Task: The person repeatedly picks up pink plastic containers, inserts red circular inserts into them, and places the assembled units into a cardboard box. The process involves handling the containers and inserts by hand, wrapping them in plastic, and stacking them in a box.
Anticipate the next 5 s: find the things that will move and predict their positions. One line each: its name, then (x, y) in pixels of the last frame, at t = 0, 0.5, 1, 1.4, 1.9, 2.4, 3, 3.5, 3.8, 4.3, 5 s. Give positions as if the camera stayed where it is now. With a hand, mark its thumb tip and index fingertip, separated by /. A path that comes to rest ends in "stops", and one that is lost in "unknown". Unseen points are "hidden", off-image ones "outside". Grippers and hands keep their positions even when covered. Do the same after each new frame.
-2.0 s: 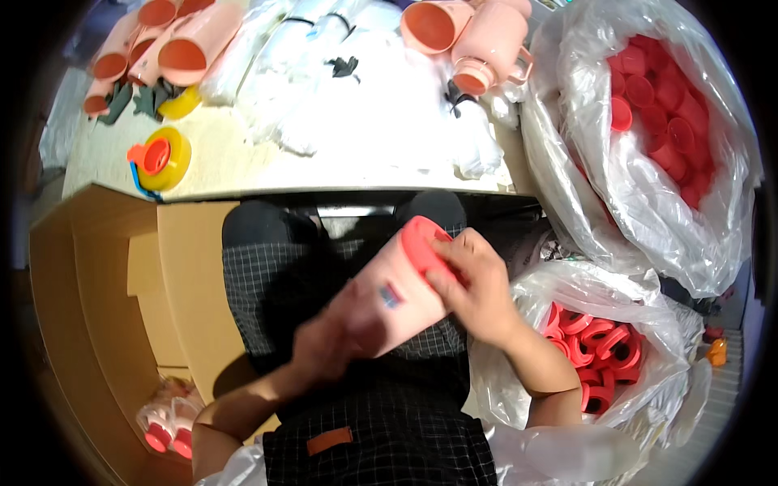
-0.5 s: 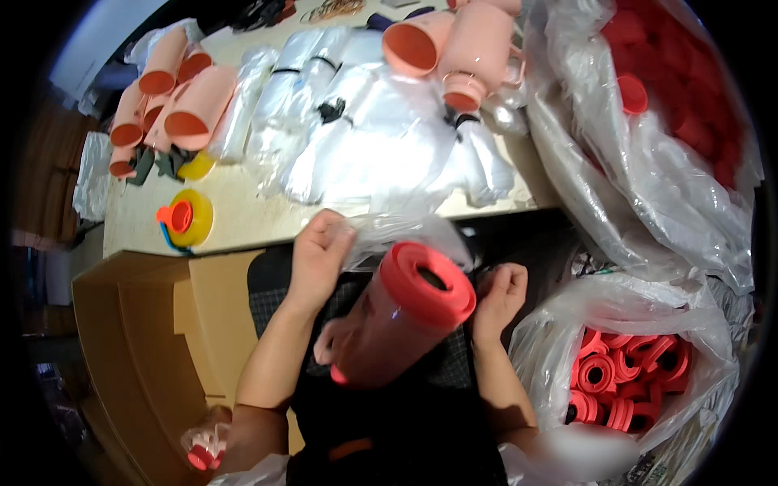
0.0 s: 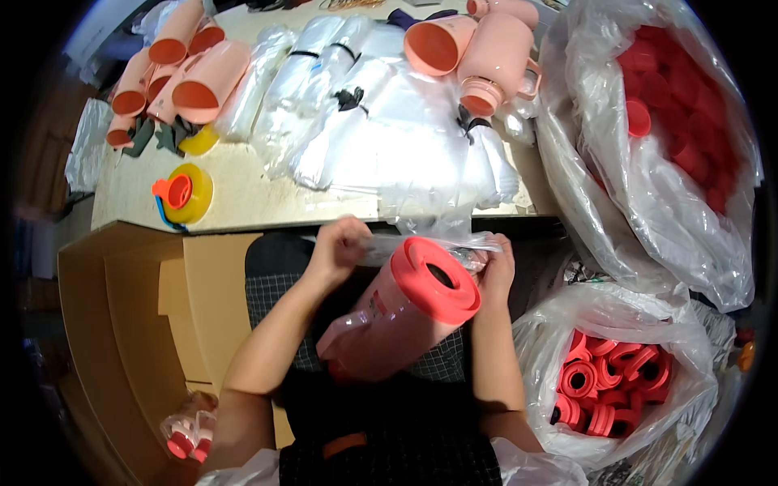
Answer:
pink thermos shell with handle: (389, 326) (346, 299) (221, 381) hidden hidden hidden hidden hidden hidden hidden (208, 405)
red ring-shaped base insert: (436, 279) (351, 229) hidden hidden hidden hidden hidden hidden hidden hidden hidden
clear plastic bag: (428, 237) (363, 229) (209, 375) hidden hidden hidden hidden hidden hidden hidden (206, 393)
pink thermos shell with handle: (496, 58) (496, 58) (496, 58) (505, 62) (412, 242) (386, 346) (375, 318) (354, 280) (370, 312) (398, 323) (390, 310)
red cup-shaped cap: (637, 118) (637, 118) (637, 118) (637, 118) (637, 118) (634, 109) (464, 335) (442, 317) hidden hidden hidden
red ring-shaped base insert: hidden hidden hidden hidden hidden hidden hidden hidden hidden (571, 343) (483, 300)
left hand: (365, 245)/(366, 236) (313, 357)/(297, 329) (166, 381)/(163, 375) (191, 374)/(184, 372) (320, 256)/(322, 232) (327, 363)/(335, 355) (317, 299)/(333, 291) (249, 295)/(257, 309) (340, 343)/(308, 327) (353, 329)/(353, 299) (335, 318)/(342, 301)
right hand: (489, 236)/(491, 243) (367, 383)/(365, 334) (363, 359)/(350, 327) (498, 108)/(535, 116) (481, 291)/(488, 221) (623, 104)/(644, 111) (474, 365)/(462, 297) (466, 303)/(439, 285) (465, 343)/(478, 319) (568, 339)/(586, 336) (456, 324)/(485, 292)

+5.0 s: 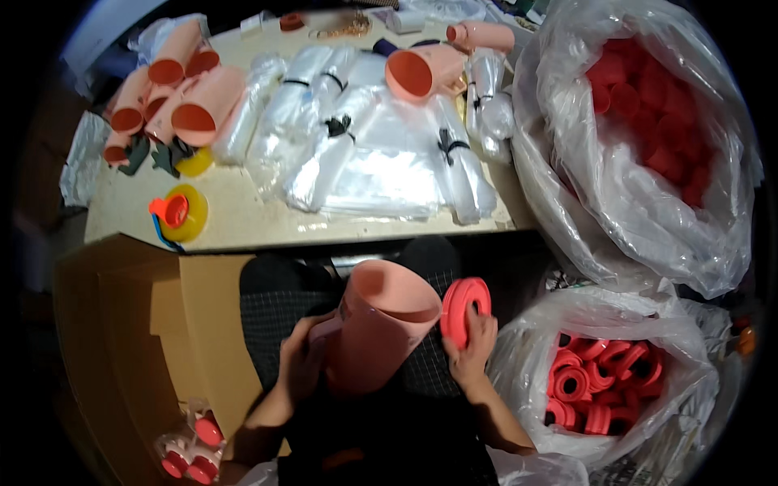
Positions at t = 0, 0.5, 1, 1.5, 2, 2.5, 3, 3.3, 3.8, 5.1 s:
pink thermos shell with handle: (377, 326) (377, 349) (388, 346) (394, 339) (386, 335) (386, 335) (367, 331) (216, 329) (203, 387) hidden
red cup-shaped cap: hidden hidden hidden (331, 372) hidden hidden hidden (257, 423) (197, 395) hidden
red ring-shaped base insert: (466, 311) (427, 313) (435, 301) (444, 307) (431, 303) (431, 303) (396, 288) (171, 245) hidden hidden
clear plastic bag: hidden hidden hidden hidden (400, 176) (431, 227) (402, 304) (218, 302) (206, 375) hidden
pink thermos shell with handle: (424, 72) (424, 72) (424, 72) (424, 72) (424, 72) (424, 72) (424, 72) (424, 72) (424, 72) (382, 160)
left hand: (325, 334)/(331, 319) (345, 351)/(352, 331) (369, 375)/(365, 347) (354, 289)/(359, 293) (383, 151)/(381, 162) (372, 204)/(380, 224) (330, 358)/(315, 327) (197, 386)/(188, 372) (164, 369)/(159, 364) (284, 160)/(299, 159)
right hand: (441, 335)/(468, 304) (428, 363)/(423, 312) (425, 323)/(438, 284) (441, 290)/(434, 259) (426, 233)/(425, 237) (474, 240)/(476, 243) (390, 373)/(393, 350) (330, 424)/(294, 386) (388, 332)/(383, 319) (554, 220)/(528, 203)

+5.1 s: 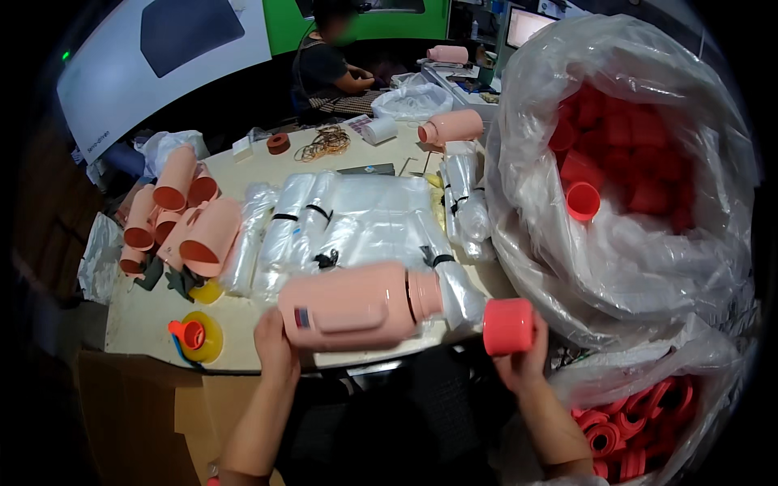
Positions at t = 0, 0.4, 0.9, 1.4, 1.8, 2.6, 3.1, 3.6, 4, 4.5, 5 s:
pink thermos shell with handle: (355, 307) (342, 452) (379, 458) (383, 432) (395, 433) (389, 468) (403, 473) (406, 473) (402, 474) (388, 462) (388, 453)
red cup-shaped cap: (508, 327) (407, 467) (388, 478) outside (368, 485) hidden hidden hidden hidden (338, 477) hidden
red ring-shaped base insert: hidden hidden hidden (568, 420) (582, 428) (424, 441) (443, 460) (451, 456) (449, 456) (431, 430) (429, 424)
clear plastic bag: hidden hidden hidden hidden hidden hidden hidden hidden hidden (385, 314) (400, 330)
left hand: (276, 305)/(289, 303) (292, 422)/(300, 424) (371, 473)/(353, 457) (342, 444)/(341, 429) (345, 441)/(352, 428) (361, 474)/(364, 457) outside/(367, 477) outside/(364, 482) outside/(360, 482) (381, 311)/(377, 312) (382, 329)/(388, 329)
right hand: (535, 314)/(507, 305) outside/(386, 479) (477, 447)/(492, 421) (553, 410)/(567, 397) (568, 431)/(574, 424) (429, 474)/(426, 437) (426, 402)/(411, 431) (466, 352)/(436, 382) (450, 399)/(423, 402) (419, 423)/(402, 401) (425, 337)/(425, 338)

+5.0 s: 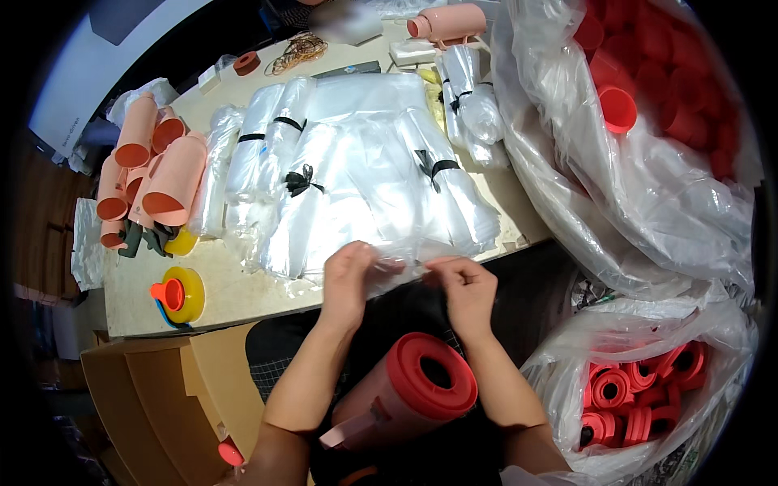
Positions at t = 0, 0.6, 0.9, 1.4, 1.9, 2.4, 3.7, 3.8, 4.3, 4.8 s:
pink thermos shell with handle: (391, 401) (391, 401) (391, 401) (391, 401) (391, 401) (391, 401) (231, 379) (220, 381) hidden hidden
clear plastic bag: (401, 253) (430, 277) (498, 284) (506, 258) (417, 282) (424, 310) (227, 367) (217, 369) hidden hidden
left hand: (378, 254)/(386, 253) (390, 293)/(399, 306) (373, 323)/(366, 318) (421, 372)/(406, 295) (339, 289)/(351, 282) (357, 329)/(358, 338) (210, 392)/(200, 393) (194, 396)/(183, 398) (243, 237)/(223, 207) (157, 238)/(166, 250)
right hand: (432, 263)/(432, 264) (423, 296)/(421, 281) (525, 270)/(516, 271) (510, 285)/(490, 259) (483, 267)/(484, 277) (487, 329)/(475, 335) (393, 413)/(387, 401) (404, 401)/(399, 386) (391, 73)/(410, 57) (416, 36)/(438, 11)

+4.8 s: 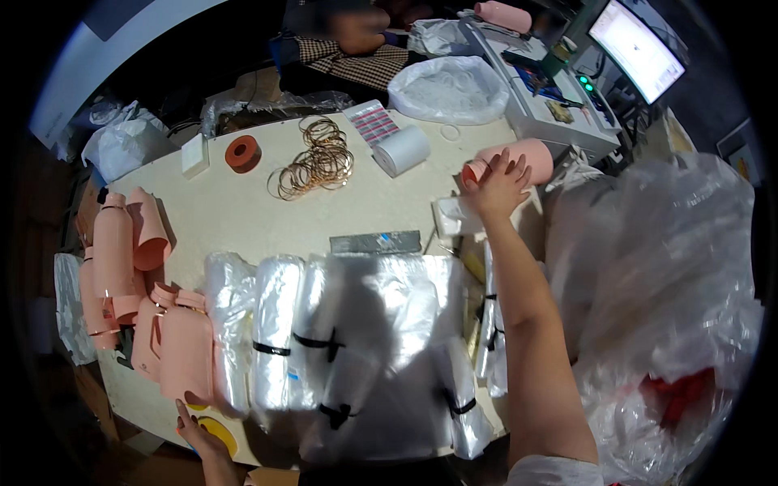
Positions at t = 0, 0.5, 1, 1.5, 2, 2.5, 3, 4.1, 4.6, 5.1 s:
pink thermos shell with handle: (513, 163) (479, 192) (469, 362) (472, 358) stops
pink thermos shell with handle: (186, 350) (201, 350) (391, 388) (397, 411) stops
pink thermos shell with handle: (151, 333) (151, 333) (151, 333) (156, 333) (232, 392) (270, 441) stops
pink thermos shell with handle: (114, 247) (114, 247) (114, 247) (119, 251) (296, 294) (315, 400) (315, 413) stops
pink thermos shell with handle: (92, 289) (92, 289) (92, 289) (92, 289) (92, 289) (92, 289) (101, 307) (190, 345) stops
pink thermos shell with handle: (148, 231) (148, 231) (148, 231) (148, 231) (148, 231) (148, 231) (153, 217) (322, 413) outside outside
left hand: (180, 402)/(185, 399) (180, 401)/(193, 383) (330, 427)/(346, 424) (150, 342)/(155, 337) (229, 438)/(228, 425) (141, 364)/(141, 373) (119, 340)/(122, 331) (219, 439)/(211, 423) outside outside
right hand: (469, 179)/(507, 151) (499, 243)/(530, 208) (468, 435)/(477, 400) (132, 282)/(125, 237) (317, 367)/(339, 319) (326, 440)/(323, 370) (172, 224)/(165, 200) (407, 403)/(394, 381) outside outside/(571, 477)

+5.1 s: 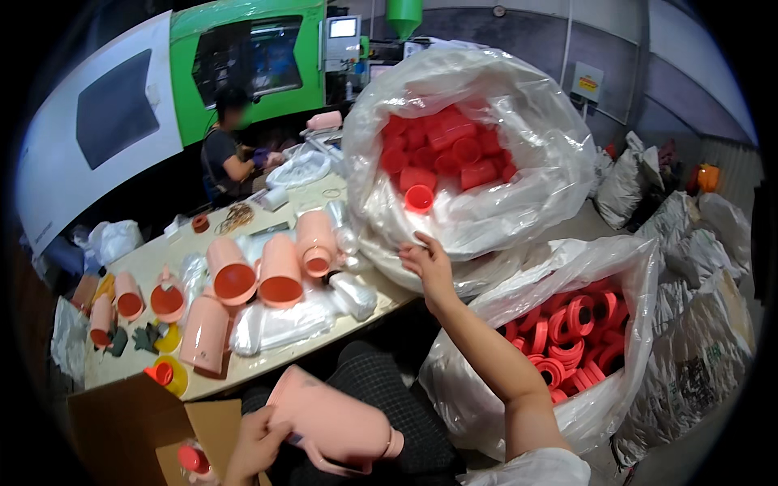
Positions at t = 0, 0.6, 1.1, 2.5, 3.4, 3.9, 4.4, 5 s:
pink thermos shell with handle: (331, 419) (315, 382) (308, 374) (322, 403) (340, 413) (330, 421) (339, 414) (336, 403)
red cup-shaped cap: (418, 198) (434, 202) (357, 338) (340, 452) hidden hidden hidden hidden
red ring-shaped base insert: hidden hidden hidden (533, 365) (393, 383) (352, 385) (359, 374) (360, 376)
left hand: (290, 425)/(290, 424) (265, 394)/(272, 388) (266, 394)/(277, 387) (299, 415)/(285, 402) (303, 430)/(305, 414) (323, 433)/(316, 415) (346, 443)/(338, 425) (310, 322)/(308, 320)
right hand: (412, 250)/(413, 234) (428, 198)/(448, 193) (369, 312)/(350, 315) (530, 369)/(541, 354) (387, 406)/(392, 382) (366, 416)/(352, 385) (358, 388)/(359, 366) (347, 369)/(340, 358)

